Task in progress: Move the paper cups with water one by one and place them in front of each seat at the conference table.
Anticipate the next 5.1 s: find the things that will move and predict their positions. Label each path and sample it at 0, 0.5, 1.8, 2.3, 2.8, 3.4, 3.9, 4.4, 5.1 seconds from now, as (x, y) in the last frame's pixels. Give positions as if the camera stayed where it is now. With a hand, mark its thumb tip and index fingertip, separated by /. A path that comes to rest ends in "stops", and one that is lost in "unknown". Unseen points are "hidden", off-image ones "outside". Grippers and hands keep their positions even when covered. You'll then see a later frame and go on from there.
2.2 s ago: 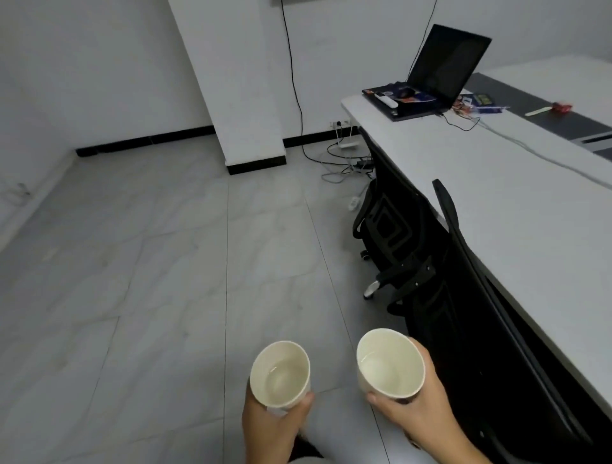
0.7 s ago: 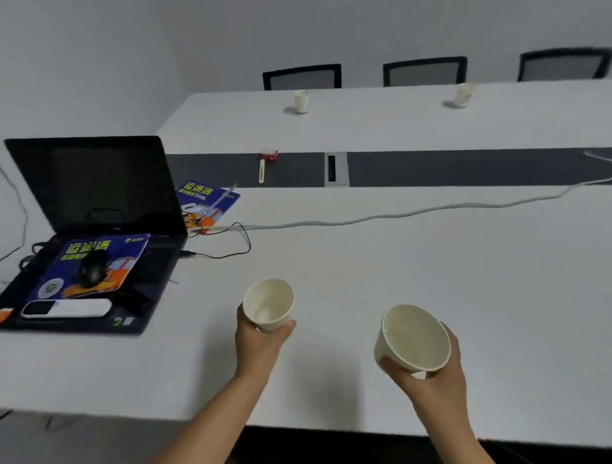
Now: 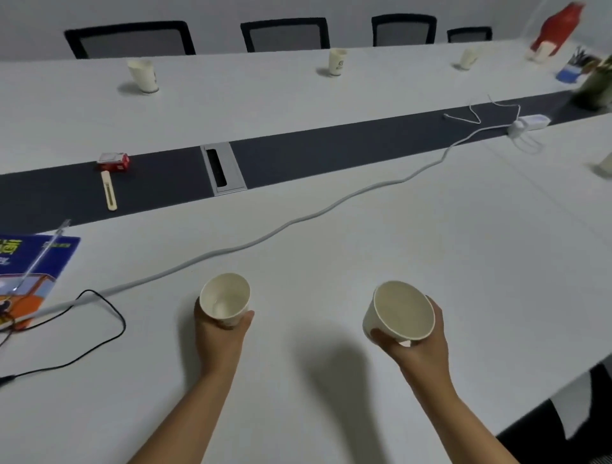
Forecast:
white paper cup: (399, 315) (467, 245) (482, 223) (482, 223) hidden hidden hidden hidden hidden
left hand: (253, 316)/(214, 298) (382, 327)/(340, 308) (375, 336)/(350, 326) outside outside outside outside outside outside
right hand: (370, 340)/(405, 298) (449, 257)/(475, 233) (456, 283)/(465, 262) outside outside unknown

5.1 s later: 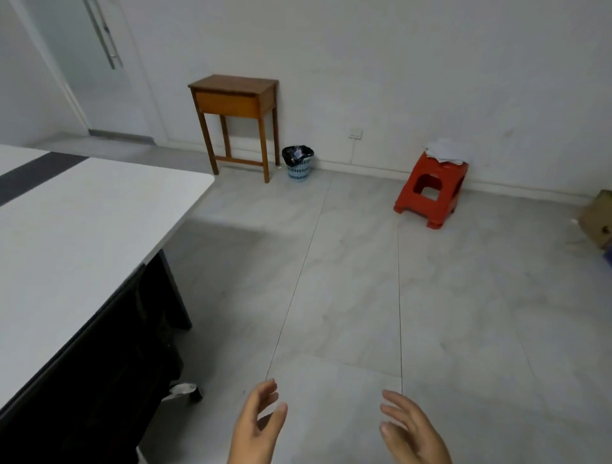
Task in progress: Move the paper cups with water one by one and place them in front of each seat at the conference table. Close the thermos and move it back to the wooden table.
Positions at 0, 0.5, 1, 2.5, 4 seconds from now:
left hand: (284, 410)/(281, 388) (304, 243)/(300, 235) (257, 160)/(249, 153) (90, 135)/(79, 136) outside
right hand: (372, 434)/(372, 406) (353, 225)/(351, 214) (289, 151)/(288, 143) (102, 118)/(93, 115) outside

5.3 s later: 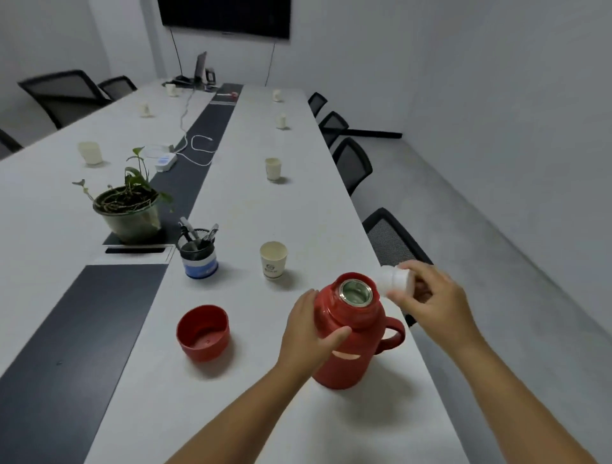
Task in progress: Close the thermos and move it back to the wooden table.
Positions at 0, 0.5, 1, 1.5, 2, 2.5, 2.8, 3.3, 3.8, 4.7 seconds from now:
red thermos with handle: (348, 335) (351, 332) (352, 331) (323, 349) (267, 397) (257, 403) (256, 407) (256, 407) (256, 407) (259, 418)
white thermos stopper: (397, 281) (357, 289) (267, 358) (267, 358) (267, 358) (267, 358) (267, 358) hidden hidden hidden
red cup-shaped thermos lid: (204, 333) (204, 333) (204, 333) (204, 333) (204, 333) (208, 325) (211, 296) (299, 364) (243, 365) (250, 379)
left hand: (356, 326)/(328, 291) (359, 326)/(346, 285) (359, 327)/(340, 285) (330, 348)/(315, 306) (220, 359)/(219, 345) (178, 337)/(188, 326) (170, 294)/(179, 273) (227, 333)/(245, 303) (224, 428)/(201, 366) (236, 437)/(227, 352)
right hand: (386, 293)/(392, 269) (352, 291)/(336, 269) (386, 284)/(383, 265) (350, 342)/(350, 334) (301, 398)/(302, 377) (285, 405)/(291, 385) (273, 343)/(279, 306) (329, 428)/(284, 333) (234, 402)/(214, 328) (254, 423)/(224, 334)

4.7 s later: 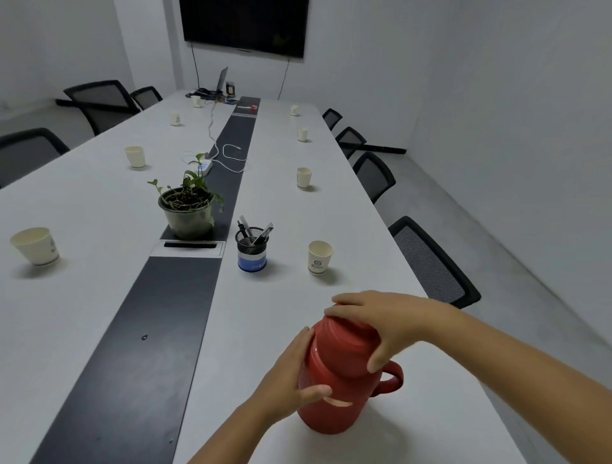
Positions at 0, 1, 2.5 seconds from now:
left hand: (336, 387)/(316, 323) (347, 401)/(326, 328) (344, 403)/(326, 329)
right hand: (361, 369)/(324, 304) (328, 334)/(354, 312) (341, 363)/(333, 301)

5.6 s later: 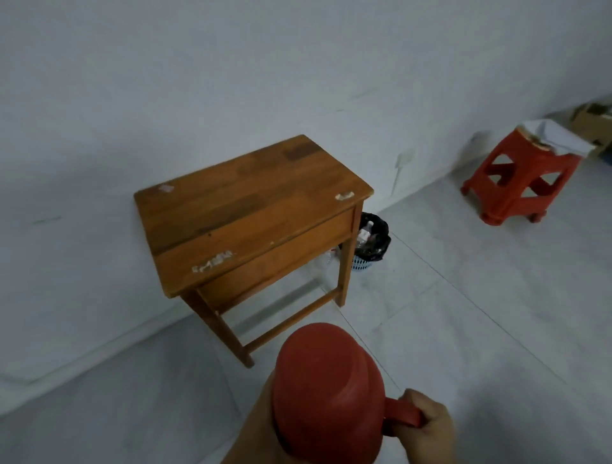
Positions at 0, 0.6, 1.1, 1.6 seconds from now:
red thermos with handle: hidden hidden (252, 150) (233, 135)

